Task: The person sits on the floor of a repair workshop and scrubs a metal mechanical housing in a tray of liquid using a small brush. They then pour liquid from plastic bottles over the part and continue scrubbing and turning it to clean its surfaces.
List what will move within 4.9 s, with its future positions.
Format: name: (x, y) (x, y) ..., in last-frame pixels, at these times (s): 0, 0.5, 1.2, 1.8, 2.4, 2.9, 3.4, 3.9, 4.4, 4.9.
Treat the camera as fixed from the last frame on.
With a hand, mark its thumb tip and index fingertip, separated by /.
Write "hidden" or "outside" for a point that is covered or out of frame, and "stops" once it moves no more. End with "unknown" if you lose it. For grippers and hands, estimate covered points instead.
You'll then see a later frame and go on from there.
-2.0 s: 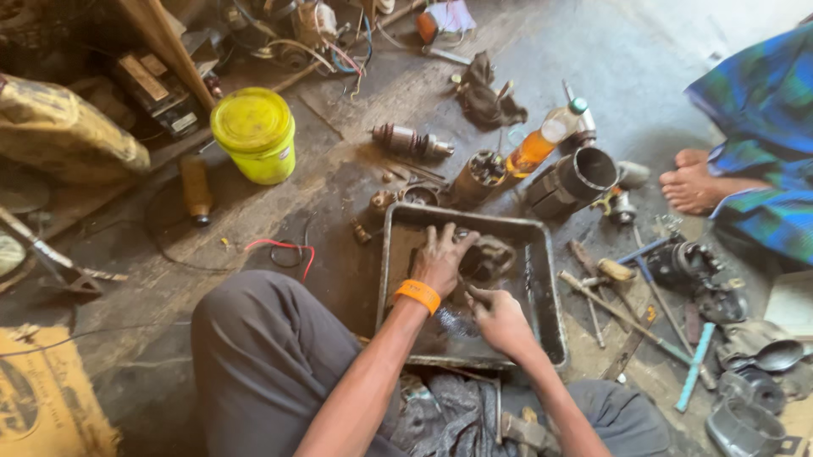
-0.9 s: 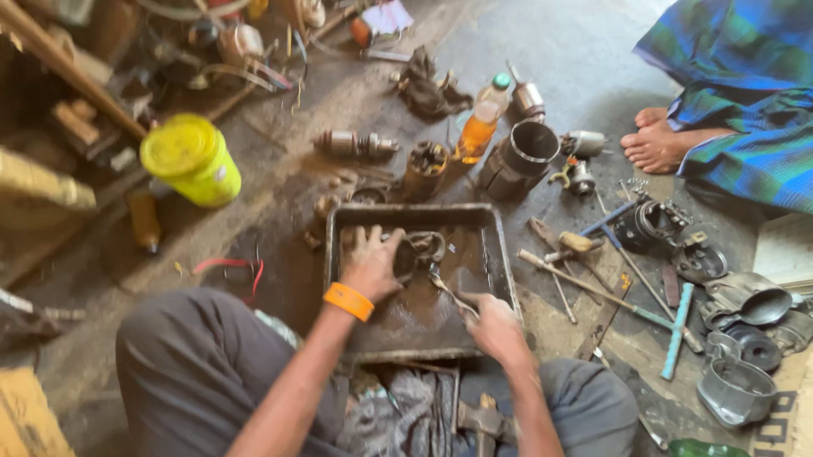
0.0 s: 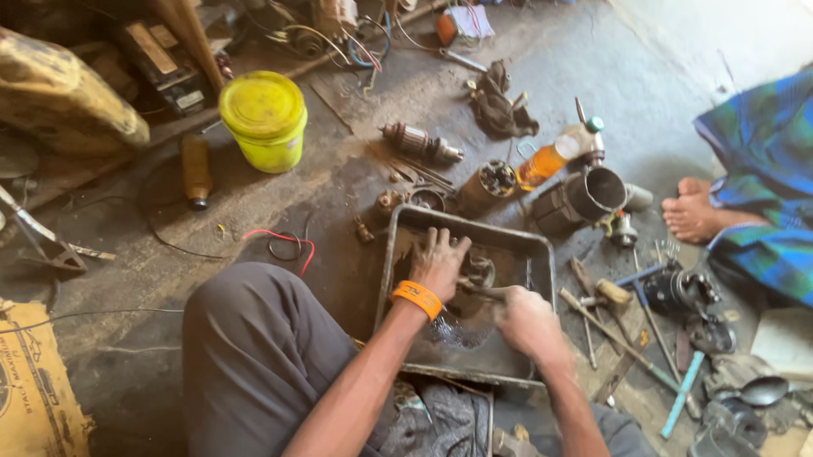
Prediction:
dark metal motor housing: (473, 272) (470, 292) (464, 281) (461, 280) (461, 281) (464, 287) (458, 281) stops
small toothbrush-like brush: (484, 292) (483, 311) (501, 314) (496, 313) (479, 327) (499, 338) (486, 321) (521, 296) (489, 325) (487, 316)
left hand: (450, 277)/(464, 241) (463, 280)/(484, 244) (451, 298)/(467, 237) (458, 314)/(482, 241) (453, 306)/(485, 242) (464, 304)/(488, 243) (498, 266)/(463, 225) (480, 249)/(443, 226) (478, 245)/(447, 220) (483, 248)/(460, 229)
right hand: (492, 307)/(487, 295) (493, 318)/(494, 298) (510, 339)/(512, 320) (510, 335)/(508, 317) (495, 336)/(486, 323) (515, 362)/(517, 341) (499, 344)/(500, 326) (526, 308)/(523, 295) (501, 348)/(499, 328) (487, 330)/(487, 309)

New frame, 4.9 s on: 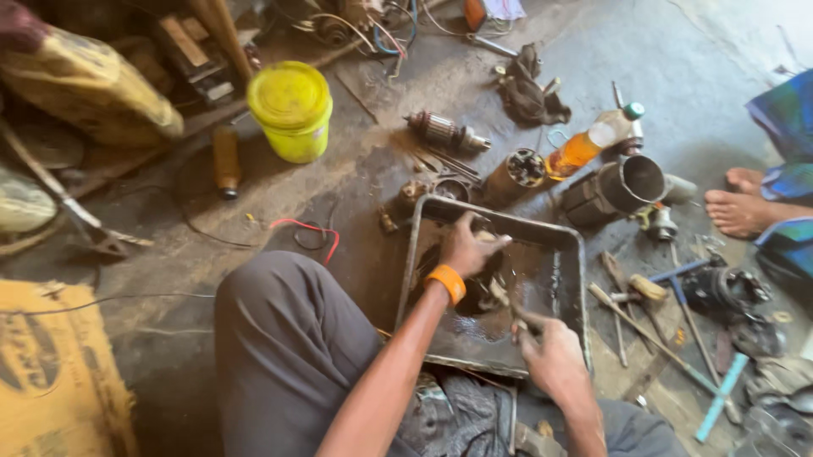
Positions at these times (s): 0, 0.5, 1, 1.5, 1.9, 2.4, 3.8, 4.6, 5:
dark metal motor housing: (480, 277) (480, 275) (473, 273) (478, 268) (479, 259) (468, 259) (460, 245) (458, 263) (459, 272)
small toothbrush-like brush: (512, 310) (500, 296) (497, 318) (502, 316) (512, 307) (498, 291) (482, 285) (509, 296) (508, 284)
left hand: (509, 241)/(486, 220) (507, 238)/(477, 221) (498, 231)/(459, 214) (498, 229)/(470, 215) (495, 226)/(463, 216) (475, 240)/(446, 214) (473, 225)/(436, 201) (465, 222)/(423, 201) (465, 244)/(422, 209)
right hand: (513, 323)/(513, 302) (505, 313)/(507, 297) (501, 330)/(499, 316) (514, 334)/(509, 318) (530, 323)/(524, 309) (514, 317)/(509, 301) (491, 293)/(484, 275) (514, 311)/(510, 294) (522, 307)/(517, 284)

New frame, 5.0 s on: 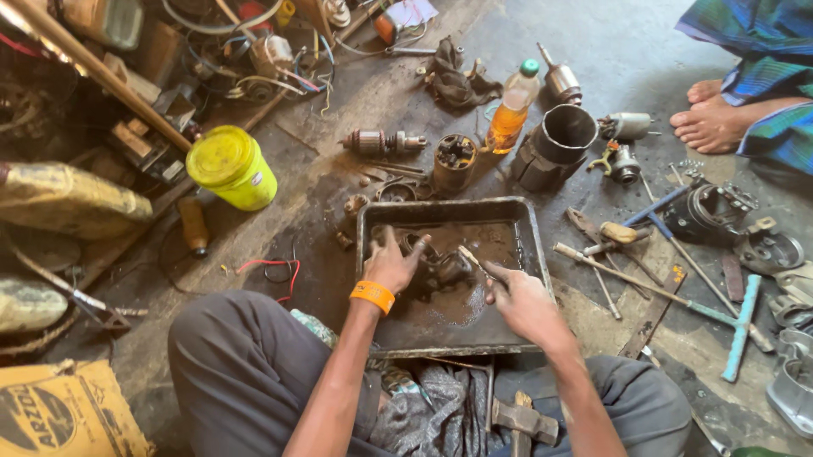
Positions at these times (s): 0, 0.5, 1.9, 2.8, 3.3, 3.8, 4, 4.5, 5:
dark metal motor housing: (434, 268) (434, 259) (442, 255) (433, 243) (419, 254) (434, 251) (431, 253) (432, 251) (431, 260)
small toothbrush-like brush: (480, 267) (485, 275) (464, 264) (484, 273) (454, 289) (464, 276) (455, 250) (453, 246) (460, 260)
left hand: (429, 239)/(386, 219) (424, 280)/(413, 216) (436, 277)/(423, 228) (412, 276)/(409, 224) (424, 265)/(389, 217) (434, 277)/(411, 224) (434, 279)/(413, 223) (444, 269)/(408, 231) (426, 291)/(425, 236)
right hand: (497, 286)/(490, 264) (497, 291)/(494, 271) (470, 276)/(471, 259) (493, 286)/(493, 273) (472, 310)/(453, 291) (465, 274)/(462, 258) (463, 272)/(461, 250) (470, 280)/(460, 255) (473, 280)/(469, 259)

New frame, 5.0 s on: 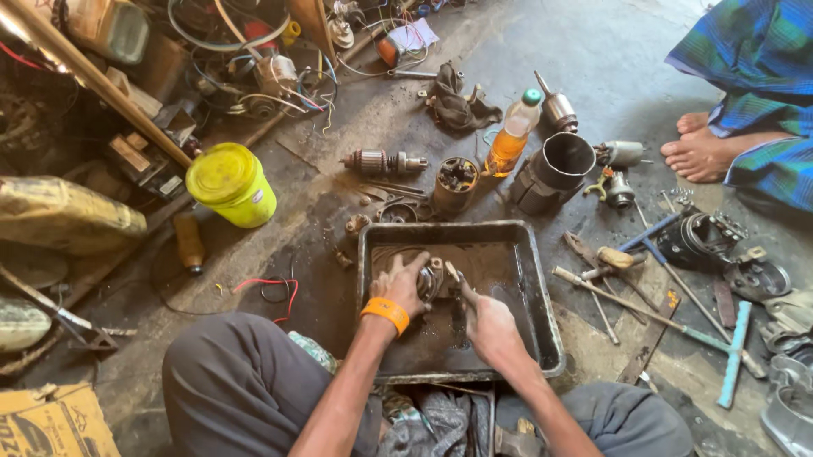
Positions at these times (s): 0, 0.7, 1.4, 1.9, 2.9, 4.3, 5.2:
dark metal motor housing: (429, 281) (441, 294) (440, 296) (430, 279) (427, 274) stops
small toothbrush-like brush: (459, 281) (471, 304) (469, 301) (466, 278) (470, 281) (441, 276) (451, 300)
left hand: (425, 312)/(424, 256) (421, 302)/(440, 257) (414, 315)/(432, 265) (421, 305)/(406, 245) (437, 288)/(400, 252) (419, 242)/(397, 268) (416, 258)/(379, 248)
right hand: (472, 302)/(468, 280) (472, 309)/(468, 292) (491, 321)/(480, 307) (476, 299)/(469, 282) (478, 298)/(474, 275) (463, 296)/(445, 272) (468, 312)/(459, 299)

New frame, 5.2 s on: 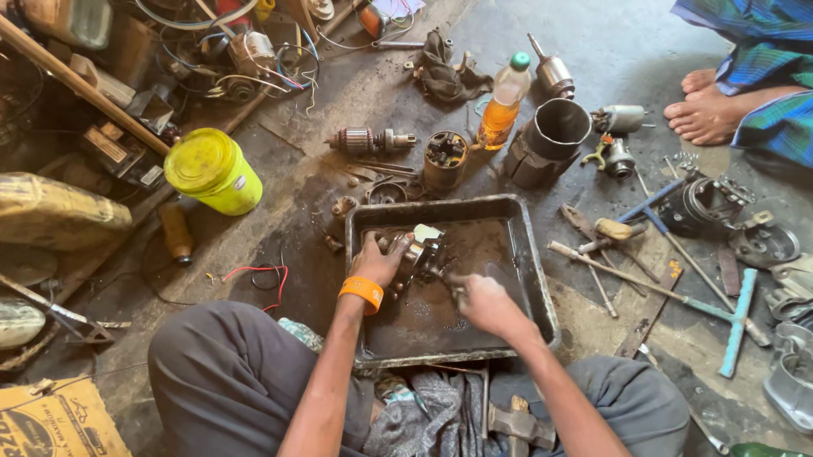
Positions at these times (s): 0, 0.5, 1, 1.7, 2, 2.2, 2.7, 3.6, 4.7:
dark metal motor housing: (415, 255) (420, 252) (422, 257) (423, 266) (414, 238) (416, 242) (431, 258) (429, 257) (432, 284)
small toothbrush-like brush: (447, 279) (443, 258) (444, 303) (475, 271) (443, 296) (468, 279) (458, 312) (458, 274) (489, 265)
left hand: (408, 238)/(372, 230) (410, 235)/(403, 228) (395, 232)/(394, 248) (405, 237)/(397, 242) (420, 252)/(377, 218) (415, 275)/(382, 215) (433, 266)/(402, 249) (429, 276)/(413, 249) (431, 273)/(392, 268)
right hand: (464, 291)/(455, 278) (457, 275)/(453, 256) (460, 310)/(449, 296) (494, 283)/(488, 269) (463, 308)/(455, 296) (476, 295)/(467, 285) (485, 314)/(474, 303) (470, 283)/(468, 275) (487, 283)/(493, 271)

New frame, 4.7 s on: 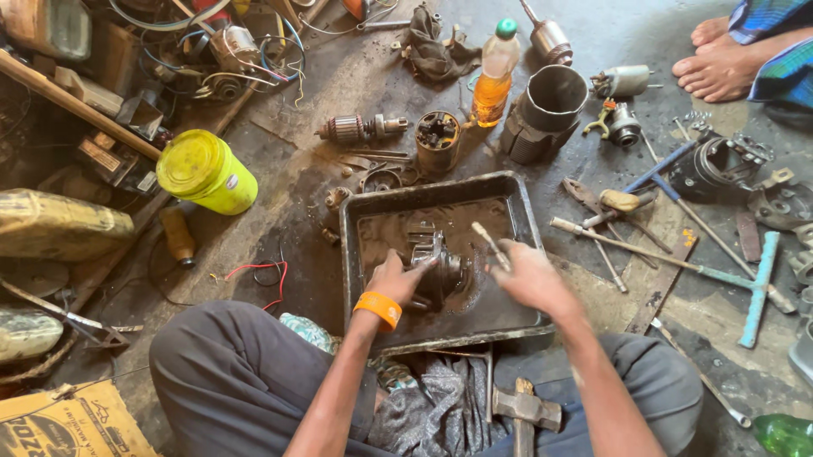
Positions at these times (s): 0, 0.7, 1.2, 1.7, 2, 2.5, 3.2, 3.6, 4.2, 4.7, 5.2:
dark metal motor housing: (436, 269) (410, 269) (459, 258) (470, 253) (482, 251) (483, 243) (473, 255) (470, 262) (461, 239) (450, 241) (445, 227)
small toothbrush-like brush: (492, 246) (468, 256) (483, 244) (457, 255) (481, 250) (482, 255) (481, 252) (480, 240) (479, 252) (509, 272) (491, 239)
left hand: (432, 259)/(395, 256) (379, 267)/(413, 219) (442, 283)/(431, 227) (457, 288)/(452, 236) (480, 276)/(464, 240) (469, 228)/(465, 216) (462, 239)/(460, 227) (462, 246)/(461, 234) (444, 240)/(444, 218) (445, 266)/(427, 234) (457, 242)/(435, 218)
right hand: (490, 265)/(497, 252) (482, 267)/(473, 249) (498, 253)/(488, 234) (480, 290)/(469, 264) (503, 291)/(494, 264) (497, 292)/(496, 272) (489, 281)/(492, 263) (490, 278)/(493, 260) (493, 281)/(489, 261) (516, 292)/(514, 272) (503, 265)/(499, 241)

